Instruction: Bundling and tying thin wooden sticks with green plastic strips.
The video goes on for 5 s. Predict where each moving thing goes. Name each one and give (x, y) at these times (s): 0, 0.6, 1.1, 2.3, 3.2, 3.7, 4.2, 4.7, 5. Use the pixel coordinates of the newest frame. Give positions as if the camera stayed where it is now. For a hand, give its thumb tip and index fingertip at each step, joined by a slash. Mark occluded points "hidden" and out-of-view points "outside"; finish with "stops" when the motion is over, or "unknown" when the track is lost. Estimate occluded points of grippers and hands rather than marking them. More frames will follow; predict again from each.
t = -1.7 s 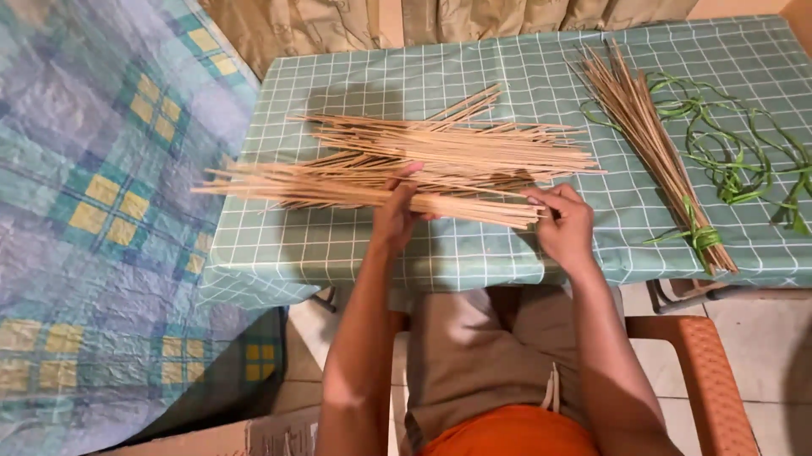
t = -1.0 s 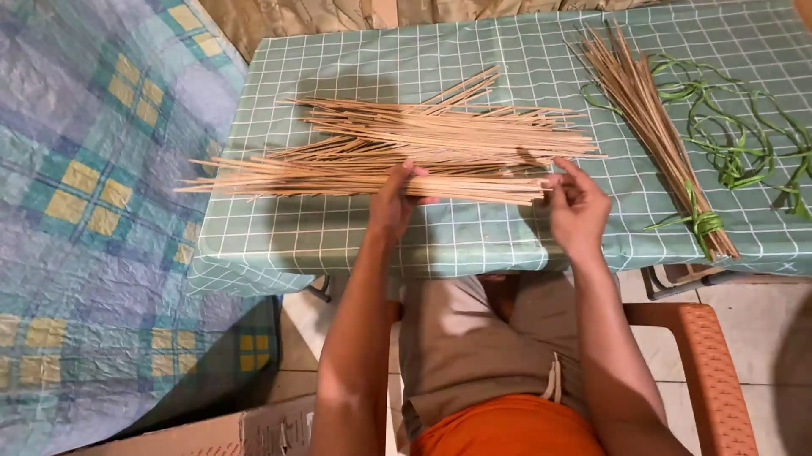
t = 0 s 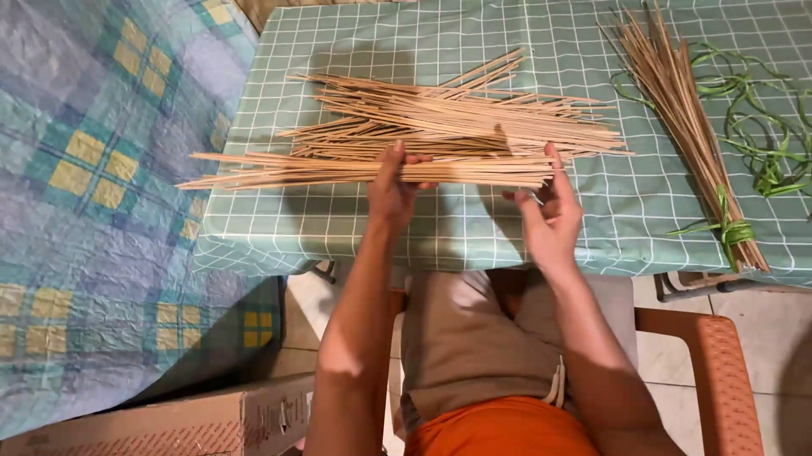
left hand: (396, 143)/(415, 161) (385, 145)/(418, 167) (417, 165)/(426, 148) (430, 169)/(441, 156) (459, 167)/(458, 159) (443, 152)/(453, 158) (431, 156)/(439, 141) (438, 157)/(445, 140) (452, 157)/(438, 121)
right hand: (527, 198)/(553, 155) (577, 140)/(525, 150) (583, 148)/(588, 125) (591, 167)/(586, 164) (581, 172)/(574, 164) (569, 161)/(568, 153) (562, 195)/(563, 140) (598, 166)/(589, 162) (584, 179)/(570, 177)

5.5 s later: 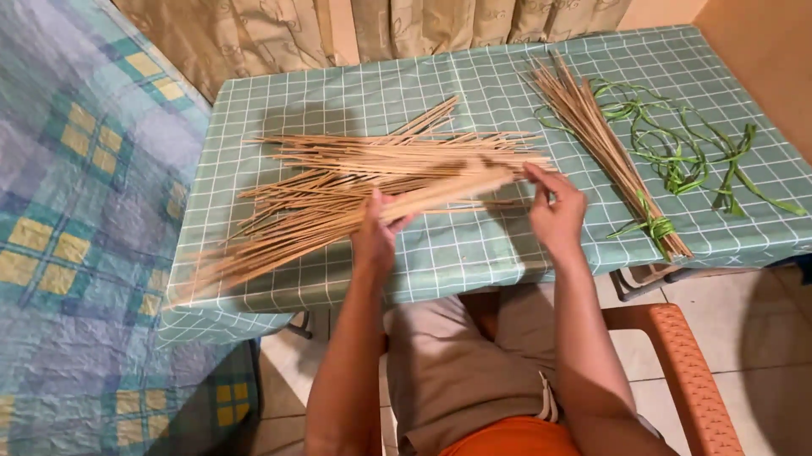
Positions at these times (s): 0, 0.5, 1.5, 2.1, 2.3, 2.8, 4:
untied bunch of thin wooden sticks: (348, 222) (342, 223) (343, 223) (343, 224) (344, 225) (374, 231) (351, 225)
left hand: (375, 190)/(390, 200) (372, 192)/(390, 205) (387, 190)/(396, 199) (387, 192)/(399, 200) (387, 191)/(399, 198) (413, 196)/(438, 210) (403, 202)/(414, 190)
right hand: (538, 188)/(523, 167) (517, 209)/(508, 203) (523, 183)/(530, 176) (522, 196)/(516, 165) (515, 181)/(546, 152) (576, 190)/(551, 166) (561, 194)/(550, 191)

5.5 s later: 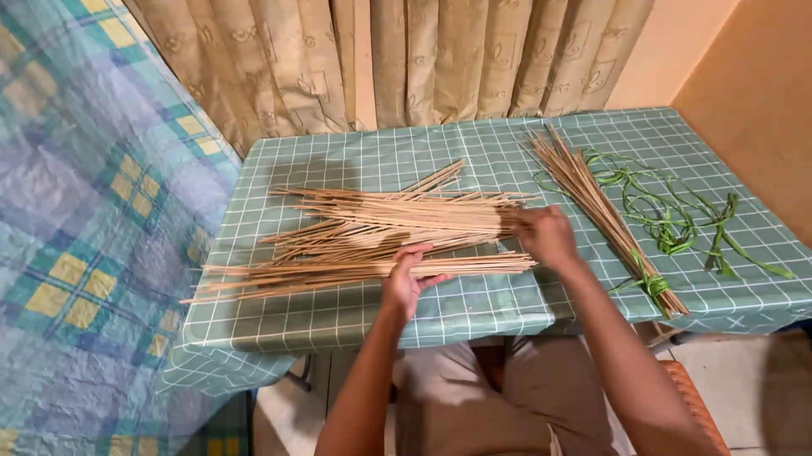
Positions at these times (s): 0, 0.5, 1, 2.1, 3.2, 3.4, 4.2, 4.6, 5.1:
untied bunch of thin wooden sticks: (364, 271) (364, 272) (361, 270) (364, 272) (361, 272) (361, 272) (365, 268) (400, 221) (434, 232)
left hand: (421, 254)/(428, 248) (421, 254)/(430, 247) (428, 253)/(429, 235) (408, 242)/(410, 252) (405, 244)/(408, 252) (417, 247)/(423, 239) (418, 239)/(425, 248) (427, 187)/(433, 191) (464, 201)/(477, 209)
right hand: (517, 230)/(514, 216) (528, 221)/(523, 217) (532, 262)/(514, 260) (533, 266)/(527, 231) (569, 249)/(561, 246) (568, 244)/(563, 242) (539, 254)/(527, 237) (463, 317)/(455, 311) (428, 408)/(400, 370)

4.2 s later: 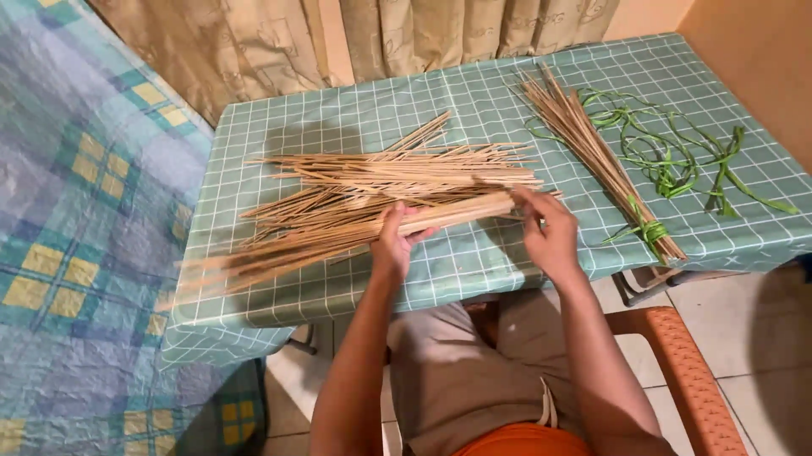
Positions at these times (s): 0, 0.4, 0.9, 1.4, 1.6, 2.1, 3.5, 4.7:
untied bunch of thin wooden sticks: (346, 238) (375, 186) (411, 195) (391, 216) (397, 214) (389, 212) (387, 216) (364, 234)
left hand: (400, 203)/(409, 211) (400, 146)/(409, 150) (440, 159)/(456, 166) (421, 180)/(433, 188) (431, 178)/(444, 186) (419, 181)/(428, 188) (410, 191)/(426, 196) (392, 202)/(403, 211)
right hand: (527, 209)/(514, 192) (449, 281)/(441, 276) (418, 373)/(390, 337) (422, 358)/(400, 324) (410, 356)/(389, 326) (403, 350)/(392, 315) (392, 349)/(383, 323) (502, 231)/(505, 228)

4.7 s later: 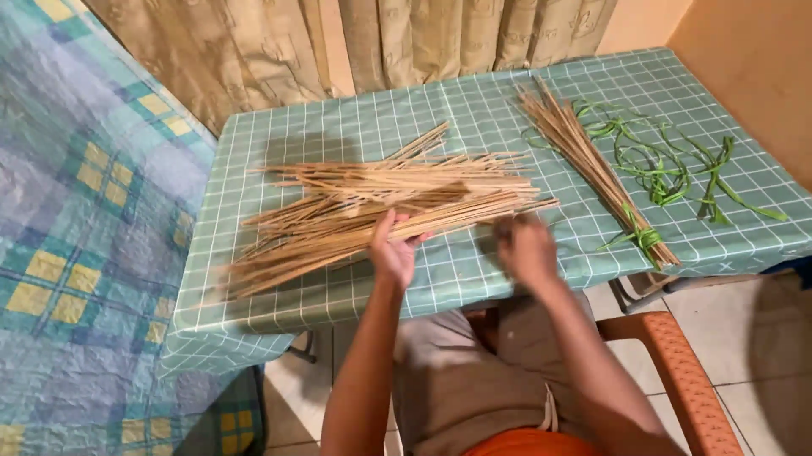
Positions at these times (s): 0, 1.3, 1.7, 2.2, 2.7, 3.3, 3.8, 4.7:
untied bunch of thin wooden sticks: (363, 241) (345, 248) (361, 242) (369, 248) stops
left hand: (391, 210)/(402, 219) (398, 213)/(415, 215) (393, 211)/(410, 226) (406, 215)/(423, 227) (407, 215)/(422, 229) (406, 220)/(415, 231) (414, 219)/(421, 234) (419, 217)/(418, 203)
right hand: (499, 238)/(501, 235) (497, 227)/(483, 206) (533, 201)/(559, 184) (554, 199)/(558, 188) (565, 203)/(537, 194) (538, 241)/(539, 191) (534, 235)/(528, 224) (549, 223)/(541, 220)

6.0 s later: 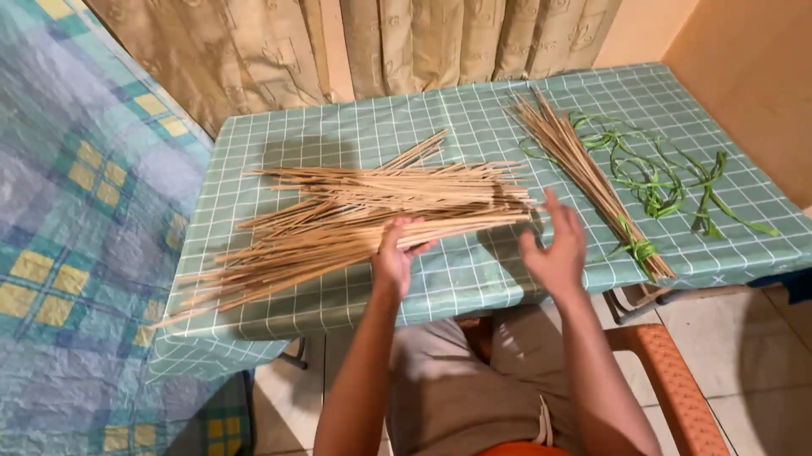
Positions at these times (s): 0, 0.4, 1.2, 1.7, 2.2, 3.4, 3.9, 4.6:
untied bunch of thin wooden sticks: (349, 251) (341, 233) (341, 241) (358, 252) (351, 253) (349, 255) (349, 256) (357, 254)
left hand: (399, 221)/(407, 219) (416, 230)/(425, 230) (430, 241)/(434, 246) (415, 228)/(422, 232) (414, 227)/(423, 220) (413, 226)/(415, 215) (411, 228)/(426, 239) (416, 229)/(425, 240)
right hand: (528, 232)/(544, 193) (468, 280)/(474, 233) (456, 282)/(479, 277) (513, 216)/(514, 213) (531, 219)/(528, 219) (519, 233)/(503, 230) (514, 226)/(519, 219) (523, 236)/(520, 213)

